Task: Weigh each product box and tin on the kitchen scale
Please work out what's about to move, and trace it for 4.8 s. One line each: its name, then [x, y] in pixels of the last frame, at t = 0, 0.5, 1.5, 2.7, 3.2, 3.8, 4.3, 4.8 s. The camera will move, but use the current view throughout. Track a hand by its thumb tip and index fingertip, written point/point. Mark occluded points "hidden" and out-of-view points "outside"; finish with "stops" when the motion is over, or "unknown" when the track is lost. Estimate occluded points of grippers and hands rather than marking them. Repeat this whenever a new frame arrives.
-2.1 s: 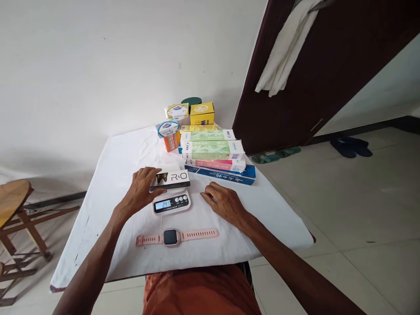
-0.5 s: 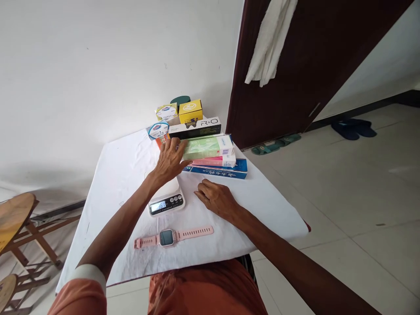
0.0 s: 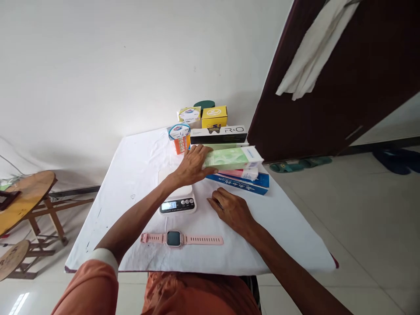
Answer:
light green toothpaste box: [228, 157] [166, 182] [170, 181] [171, 180] [134, 151] [129, 147] stops
left hand: [219, 169]/[213, 153] [159, 191]/[158, 178] [139, 176]/[143, 172] [169, 189]/[168, 174] [132, 156]/[130, 151] [155, 147]/[153, 140] [222, 168]/[225, 156] [224, 175]/[228, 159]

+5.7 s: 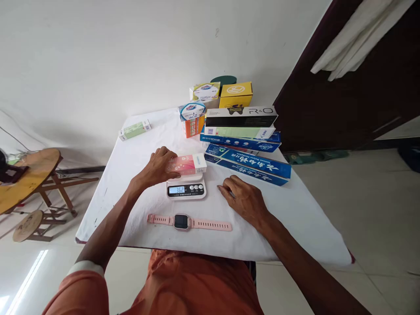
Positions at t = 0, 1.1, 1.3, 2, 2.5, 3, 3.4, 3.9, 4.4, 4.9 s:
pink toothpaste box: [182, 164] [179, 166] [181, 166] [139, 137] [139, 133] stops
blue toothpaste box: [247, 164] [247, 164] [247, 164] [247, 164] [247, 164] [247, 164] [249, 162] [272, 166] [184, 163] [185, 164]
left hand: [179, 176]/[177, 160] [173, 171]/[167, 154] [176, 175]/[175, 160] [138, 143]/[131, 134] [138, 141]/[132, 127] [163, 129]/[159, 115] [235, 167]/[248, 155] [253, 171]/[271, 154] [184, 171]/[189, 153] [153, 163]/[146, 148]
right hand: [221, 185]/[225, 192] [221, 185]/[226, 192] [222, 185]/[226, 193] [222, 183]/[226, 190] [223, 183]/[225, 188] [224, 180]/[226, 188] [224, 182]/[224, 187] [224, 183]/[223, 183] [223, 183]/[225, 189] [222, 185]/[225, 191]

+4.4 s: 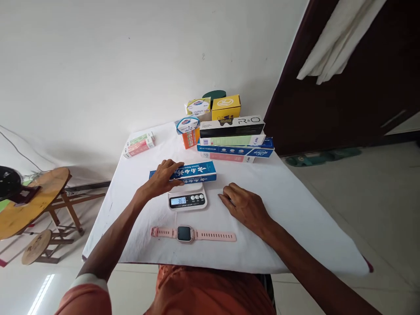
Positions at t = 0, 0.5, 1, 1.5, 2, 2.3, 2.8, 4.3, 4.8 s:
black and white R&O box: [232, 127] [232, 127] [232, 127] [232, 127] [232, 127] [232, 127] [232, 127] [182, 175] [179, 176]
blue toothpaste box: [183, 174] [182, 175] [182, 175] [182, 175] [129, 141] [135, 135] stops
left hand: [183, 182]/[187, 165] [152, 177]/[145, 163] [157, 177]/[149, 161] [181, 184]/[183, 168] [131, 149]/[128, 140] [135, 140]/[134, 133] [145, 135]/[135, 125] [176, 182]/[176, 171] [153, 171]/[151, 164]

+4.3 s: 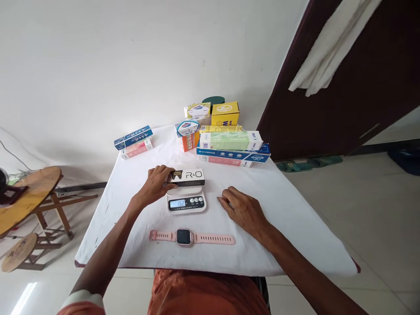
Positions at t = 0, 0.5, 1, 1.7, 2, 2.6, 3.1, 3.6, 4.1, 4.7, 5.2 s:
black and white R&O box: [182, 178] [180, 179] [180, 179] [141, 159] [135, 155] [136, 150] [136, 155] stops
light green toothpaste box: [230, 140] [230, 140] [230, 140] [230, 140] [230, 140] [230, 140] [234, 135] [238, 133] [182, 175] [181, 179] [181, 179]
left hand: [176, 185]/[176, 174] [154, 173]/[152, 166] [174, 183]/[171, 165] [140, 163]/[140, 156] [136, 160]/[137, 153] [148, 150]/[147, 142] [232, 142]/[228, 129] [233, 145]/[226, 130] [185, 185]/[180, 171] [152, 177]/[152, 169] [151, 180]/[152, 173]
right hand: [221, 196]/[225, 203] [220, 198]/[226, 205] [220, 198]/[225, 206] [220, 198]/[225, 205] [220, 197]/[225, 205] [222, 194]/[224, 201] [220, 196]/[221, 198] [221, 196]/[221, 199] [221, 197]/[225, 203] [241, 197]/[246, 193] [248, 206]/[251, 192]

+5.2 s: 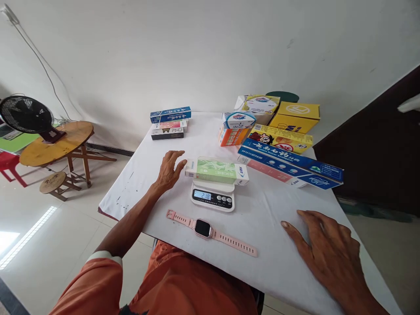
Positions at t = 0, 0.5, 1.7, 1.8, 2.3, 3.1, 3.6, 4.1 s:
light green toothpaste box: [217, 171] [217, 171] [220, 170] [216, 163] [175, 116] stops
blue toothpaste box: [289, 164] [289, 164] [289, 164] [289, 164] [289, 164] [289, 164] [293, 158] [297, 155]
left hand: [185, 160]/[185, 153] [181, 156]/[184, 153] [215, 180]/[215, 163] [213, 175]/[212, 159] [175, 121]/[175, 112] [187, 117]/[188, 109] [277, 162]/[288, 146] [281, 161]/[289, 144]
right hand: [288, 224]/[293, 211] [292, 227]/[294, 212] [253, 189]/[258, 199] [255, 189]/[258, 199] [254, 187]/[256, 196] [255, 188]/[255, 196] [253, 190]/[253, 197] [251, 190]/[250, 195]

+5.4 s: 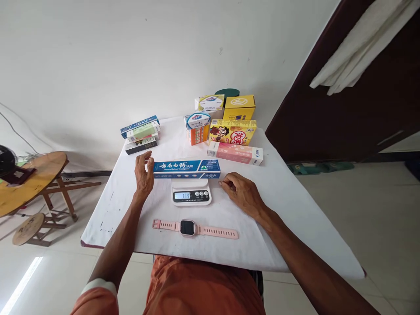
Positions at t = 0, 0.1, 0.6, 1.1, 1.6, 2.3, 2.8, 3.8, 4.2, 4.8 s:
blue toothpaste box: [186, 169] [186, 169] [187, 171] [177, 167] [137, 138] stops
white and blue soap box: [198, 120] [198, 120] [198, 120] [198, 120] [198, 120] [198, 120] [199, 117] [190, 168] stops
left hand: [150, 158]/[152, 153] [152, 159]/[153, 153] [192, 179]/[188, 158] [177, 172]/[177, 159] [141, 141]/[138, 134] [150, 139]/[147, 125] [204, 127]/[196, 110] [188, 178]/[188, 157] [169, 166]/[165, 155] [197, 178]/[193, 163]

